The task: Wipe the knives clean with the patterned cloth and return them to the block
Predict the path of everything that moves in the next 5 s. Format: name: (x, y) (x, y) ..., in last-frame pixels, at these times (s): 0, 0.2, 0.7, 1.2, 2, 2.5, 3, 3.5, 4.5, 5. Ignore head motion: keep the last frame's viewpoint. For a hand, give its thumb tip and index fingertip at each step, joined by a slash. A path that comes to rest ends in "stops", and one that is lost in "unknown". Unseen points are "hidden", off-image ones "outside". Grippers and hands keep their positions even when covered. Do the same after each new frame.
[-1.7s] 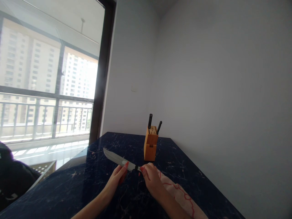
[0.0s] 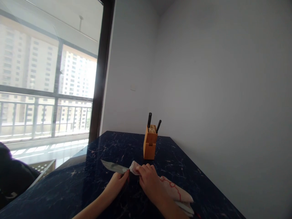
large knife with silver-banded black handle: (124, 170) (125, 170) (126, 171) (124, 168) (124, 163) (142, 158) (164, 118) (163, 119) (156, 126) (156, 126)
small black-handled knife: (158, 126) (158, 126) (158, 126) (158, 126) (158, 126) (158, 126) (158, 126) (158, 126) (158, 125) (159, 119)
pink and red patterned cloth: (170, 188) (170, 187) (168, 185) (167, 181) (153, 180) stops
left hand: (130, 169)/(127, 180) (130, 169)/(127, 180) (129, 169)/(126, 181) (128, 167)/(125, 179) (127, 162)/(127, 174) (128, 161)/(133, 182) (134, 169)/(140, 187) (135, 170)/(141, 191) (138, 175)/(142, 196) (138, 175)/(142, 196)
right hand: (143, 174)/(136, 172) (144, 176)/(138, 173) (146, 176)/(141, 174) (146, 178)/(140, 175) (144, 161)/(142, 159) (151, 146)/(150, 149) (169, 107)/(172, 110) (165, 109)/(169, 111) (159, 118)/(161, 119) (163, 109)/(164, 111)

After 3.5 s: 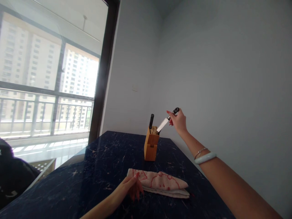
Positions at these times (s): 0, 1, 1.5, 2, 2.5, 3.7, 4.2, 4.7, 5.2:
large knife with silver-banded black handle: (166, 121) (158, 128) stops
small black-handled knife: (159, 133) (161, 127) (163, 122) (136, 157) (123, 160) (137, 171) (139, 176) stops
pink and red patterned cloth: (158, 182) (158, 182) (158, 182) (158, 182) (158, 182) (175, 185) (173, 186) stops
left hand: (137, 171)/(142, 193) (140, 176)/(143, 198) (140, 176)/(143, 198) (136, 168)/(145, 175) (131, 164)/(131, 165) (136, 176)/(133, 182) (136, 183)/(135, 186) stops
right hand: (168, 111)/(171, 113) (161, 120)/(163, 121) (165, 111)/(166, 113) (140, 158)/(141, 159) (135, 184)/(132, 173) (153, 167)/(153, 166) (147, 170)/(146, 171) (146, 174)/(143, 173) (144, 176)/(142, 176)

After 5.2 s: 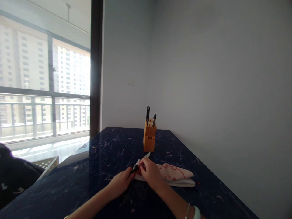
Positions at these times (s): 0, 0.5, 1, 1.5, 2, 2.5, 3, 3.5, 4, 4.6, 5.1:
pink and red patterned cloth: (167, 173) (167, 173) (176, 174) (175, 173) (169, 175) (168, 176) (171, 176) (177, 175) (177, 175) (171, 177) (170, 178)
right hand: (142, 165)/(140, 166) (143, 164)/(142, 163) (156, 154)/(155, 154) (156, 152)/(155, 152) (144, 165)/(141, 164) (141, 167)/(139, 166) (146, 162)/(144, 161) (156, 154)/(155, 154) (154, 155)/(154, 155) (144, 164)/(142, 164) (142, 165)/(139, 165)

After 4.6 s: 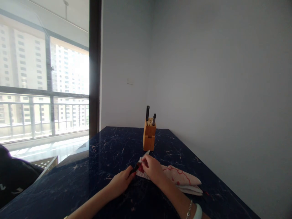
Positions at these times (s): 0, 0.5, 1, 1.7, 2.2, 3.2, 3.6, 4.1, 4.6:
small black-handled knife: (138, 165) (137, 166) (139, 166) (131, 158) (133, 154) (138, 161) (138, 163) stops
left hand: (134, 173)/(133, 175) (134, 173)/(134, 175) (135, 173)/(135, 175) (128, 160)/(130, 165) (133, 162)/(130, 163) (137, 168)/(138, 172) (137, 170)/(138, 173) (137, 170)/(138, 173) (137, 170)/(136, 174)
right hand: (144, 164)/(142, 163) (141, 165)/(139, 164) (149, 157)/(148, 156) (155, 152)/(154, 151) (152, 153)/(151, 152) (143, 162)/(141, 162) (142, 163)/(140, 164) (143, 163)/(141, 163) (142, 165)/(140, 165)

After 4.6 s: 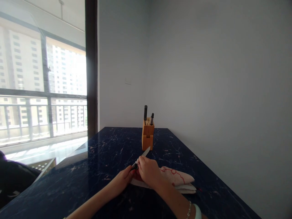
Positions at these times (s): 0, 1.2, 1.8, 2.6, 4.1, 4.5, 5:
pink and red patterned cloth: (167, 177) (167, 176) (170, 177) (173, 174) (168, 179) stops
left hand: (135, 170)/(135, 174) (136, 173)/(135, 173) (136, 173)/(135, 173) (135, 170)/(133, 172) (135, 171)/(135, 172) (134, 166)/(134, 168) (136, 169)/(135, 169)
right hand: (140, 165)/(138, 165) (141, 160)/(139, 160) (148, 155)/(146, 155) (154, 150)/(153, 151) (139, 164)/(137, 164) (139, 164)/(137, 163) (140, 161)/(138, 160)

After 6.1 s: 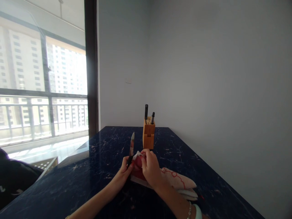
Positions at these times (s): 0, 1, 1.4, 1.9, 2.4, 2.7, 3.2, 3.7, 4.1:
small black-handled knife: (131, 155) (135, 155) (135, 157) (136, 157) (135, 156) (136, 156) (135, 156) (122, 152) (119, 157)
pink and red patterned cloth: (167, 178) (159, 184) (157, 184) (157, 184) (157, 184) (157, 184) (157, 184) (155, 171) (158, 173)
left hand: (134, 162)/(134, 160) (136, 168)/(132, 167) (134, 167)/(133, 168) (134, 168)/(133, 169) (134, 168)/(133, 168) (134, 167)/(133, 168) (135, 167)/(133, 168) (130, 157)/(129, 156) (130, 158)/(129, 157)
right hand: (143, 157)/(141, 155) (135, 163)/(138, 161) (136, 162)/(140, 159) (135, 162)/(139, 161) (137, 160)/(140, 159) (137, 161)/(140, 160) (136, 161)/(139, 160) (152, 145)/(152, 147) (155, 147)/(154, 144)

